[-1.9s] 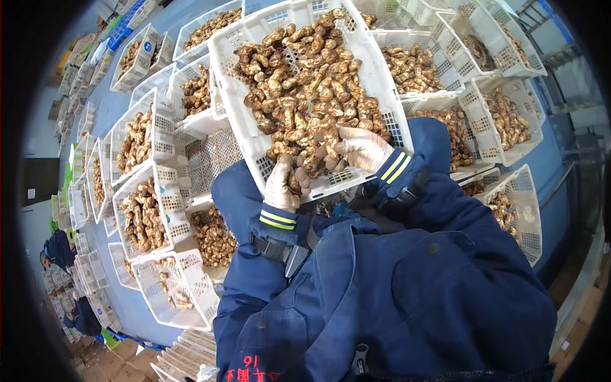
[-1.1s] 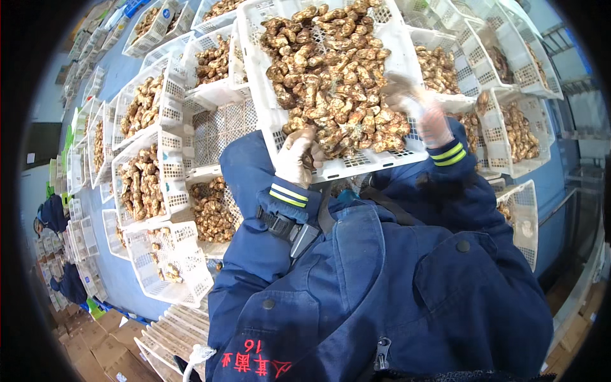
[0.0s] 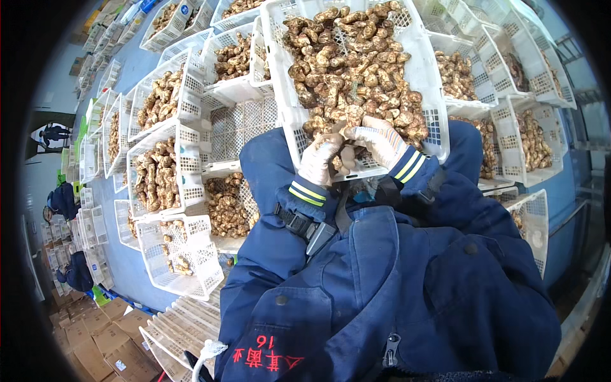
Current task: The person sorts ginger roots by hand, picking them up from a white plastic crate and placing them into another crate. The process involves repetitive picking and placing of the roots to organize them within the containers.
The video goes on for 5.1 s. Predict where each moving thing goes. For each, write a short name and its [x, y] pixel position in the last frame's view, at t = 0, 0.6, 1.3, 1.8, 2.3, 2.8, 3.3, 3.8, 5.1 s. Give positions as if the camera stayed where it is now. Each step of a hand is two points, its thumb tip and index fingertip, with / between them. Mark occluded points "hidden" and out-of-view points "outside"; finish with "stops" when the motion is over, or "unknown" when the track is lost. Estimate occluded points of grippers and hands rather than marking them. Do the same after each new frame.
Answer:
small brown root: [338, 163] hidden hidden hidden hidden [327, 167] [323, 166] hidden [338, 159]
pale stubby root: hidden hidden [349, 122] [347, 131] [400, 106] [496, 109] hidden hidden hidden
left hand: [336, 138]/[342, 136] [339, 139]/[341, 136] [343, 130]/[354, 137] [337, 130]/[355, 142] [337, 139]/[343, 139] [329, 139]/[336, 140] [327, 146]/[329, 130] [321, 138]/[329, 133] [336, 133]/[345, 136]
right hand: [350, 131]/[345, 130] [355, 87]/[355, 67] [358, 111]/[348, 95] [347, 121]/[343, 133] [384, 102]/[379, 103] [490, 116]/[489, 121] [461, 170]/[458, 168] [561, 92]/[556, 87] [357, 92]/[358, 84]

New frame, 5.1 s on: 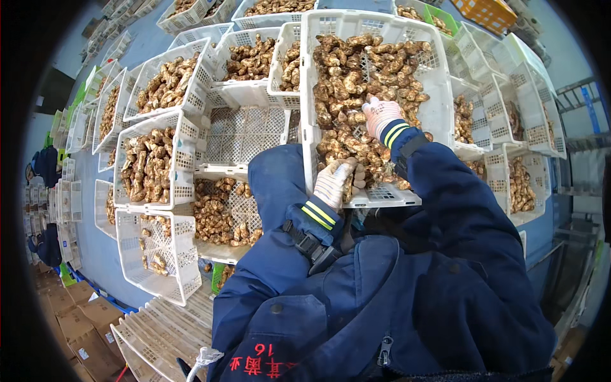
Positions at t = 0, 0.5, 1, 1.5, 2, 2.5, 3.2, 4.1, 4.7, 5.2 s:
small brown root: [347, 186] [345, 186] [343, 182] [350, 189] [349, 192] hidden hidden [342, 185] [338, 175] [346, 184]
thick tan root: hidden [372, 161] [357, 159] [378, 154] [366, 152] [364, 153] hidden hidden hidden hidden
thick brown-capped root: hidden hidden hidden hidden hidden hidden [352, 85] [363, 154] [376, 166] [383, 165]
left hand: [350, 161]/[356, 164] [353, 158]/[350, 142] [346, 157]/[339, 146] [348, 158]/[362, 172] [359, 170]/[360, 180] [360, 176]/[359, 179] [355, 168]/[358, 163] [349, 158]/[351, 149] [324, 155]/[333, 144] [346, 161]/[353, 152]
right hand: [370, 122]/[371, 113] [386, 171]/[372, 157] [370, 170]/[372, 145] [385, 158]/[384, 152] [367, 158]/[362, 154] [365, 160]/[361, 153] [362, 99]/[362, 77] [376, 167]/[369, 143] [379, 160]/[371, 165] [386, 155]/[372, 159]

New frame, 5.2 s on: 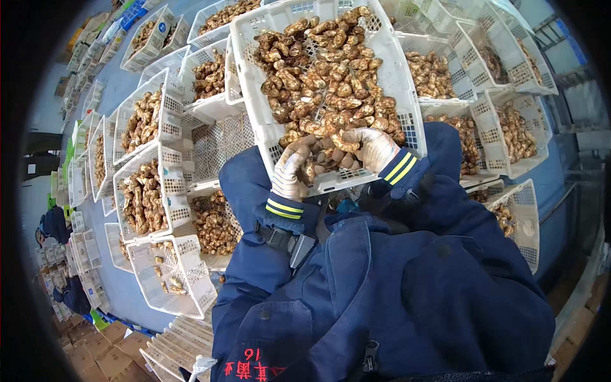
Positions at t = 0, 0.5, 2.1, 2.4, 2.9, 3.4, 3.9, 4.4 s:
small brown root: [310, 170] hidden [309, 173] [300, 165] [305, 147] [242, 157] hidden hidden
thick brown-capped root: [345, 142] [319, 135] [328, 130] hidden hidden hidden hidden hidden
left hand: [303, 148]/[312, 136] [322, 152]/[323, 146] [291, 143]/[318, 145] [269, 141]/[302, 136] [262, 145]/[292, 128] [258, 157]/[240, 135] [290, 159]/[292, 143] [298, 147]/[317, 135]
right hand: [345, 131]/[333, 138] [330, 150]/[332, 147] [322, 135]/[318, 119] [243, 46]/[243, 23] [312, 152]/[308, 135] [346, 123]/[342, 118] [344, 98]/[345, 92] [337, 120]/[329, 113]

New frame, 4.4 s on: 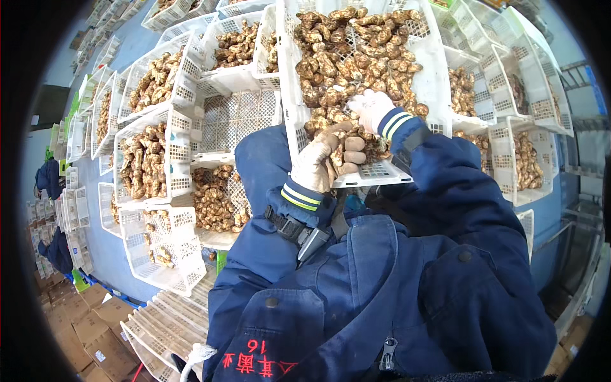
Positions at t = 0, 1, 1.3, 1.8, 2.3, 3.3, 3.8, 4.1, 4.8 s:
left hand: [331, 136]/[349, 127] [329, 138]/[338, 126] [327, 139]/[335, 133] [327, 135]/[335, 135] [329, 136]/[337, 135] [329, 134]/[340, 129] [306, 126]/[325, 110] [316, 131]/[335, 122] [336, 140]/[344, 130]
right hand: [363, 115]/[356, 107] [354, 82]/[357, 63] [359, 70]/[358, 56] [368, 102]/[361, 92] [347, 77]/[351, 63] [339, 85]/[346, 72] [365, 82]/[354, 68] [371, 96]/[364, 80] [369, 135]/[364, 117]

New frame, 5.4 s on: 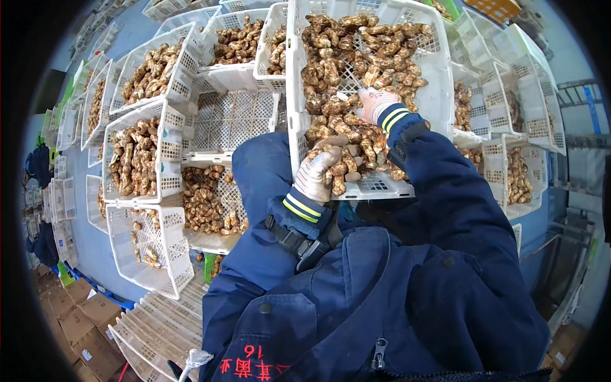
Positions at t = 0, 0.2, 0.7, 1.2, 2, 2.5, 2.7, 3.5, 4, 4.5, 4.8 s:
root with white tip: hidden hidden hidden hidden [389, 137] [388, 155] [351, 155] [324, 144] [293, 134] hidden hidden
brown knobby root: hidden hidden hidden hidden hidden hidden hidden hidden hidden [381, 151] [360, 158]
left hand: [334, 150]/[344, 139] [334, 150]/[346, 139] [335, 143]/[346, 134] [334, 155]/[334, 135] [179, 199]/[185, 181] [356, 162]/[360, 148] [355, 165]/[355, 146] [331, 156]/[325, 126] [298, 148]/[290, 124] [190, 184]/[198, 163] [366, 167]/[358, 131]
right hand: [361, 107]/[363, 95] [365, 101]/[366, 90] [383, 120]/[374, 104] [354, 162]/[342, 119] [398, 136]/[391, 118] [395, 153]/[384, 135] [373, 148]/[362, 125] [367, 166]/[364, 146] [367, 161]/[368, 148] [379, 144]/[374, 142] [370, 163]/[362, 162]

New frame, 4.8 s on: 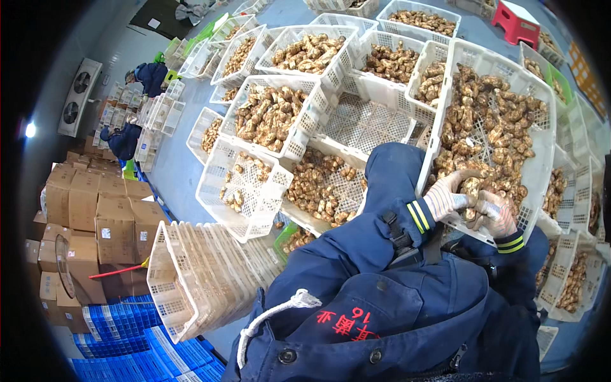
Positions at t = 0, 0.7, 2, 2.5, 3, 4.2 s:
brown knobby root: [472, 194] [464, 177] hidden hidden hidden hidden
thick tan root: hidden hidden hidden [478, 177] [488, 196] hidden
left hand: [475, 201]/[477, 172] [469, 185]/[466, 160] [470, 200]/[471, 202] [468, 204]/[466, 196] [469, 194]/[468, 195] [474, 205]/[467, 207]
right hand: [478, 200]/[470, 199] [475, 200]/[468, 190] [496, 181]/[493, 163] [477, 189]/[472, 184] [490, 191]/[486, 188] [492, 146]/[501, 131]

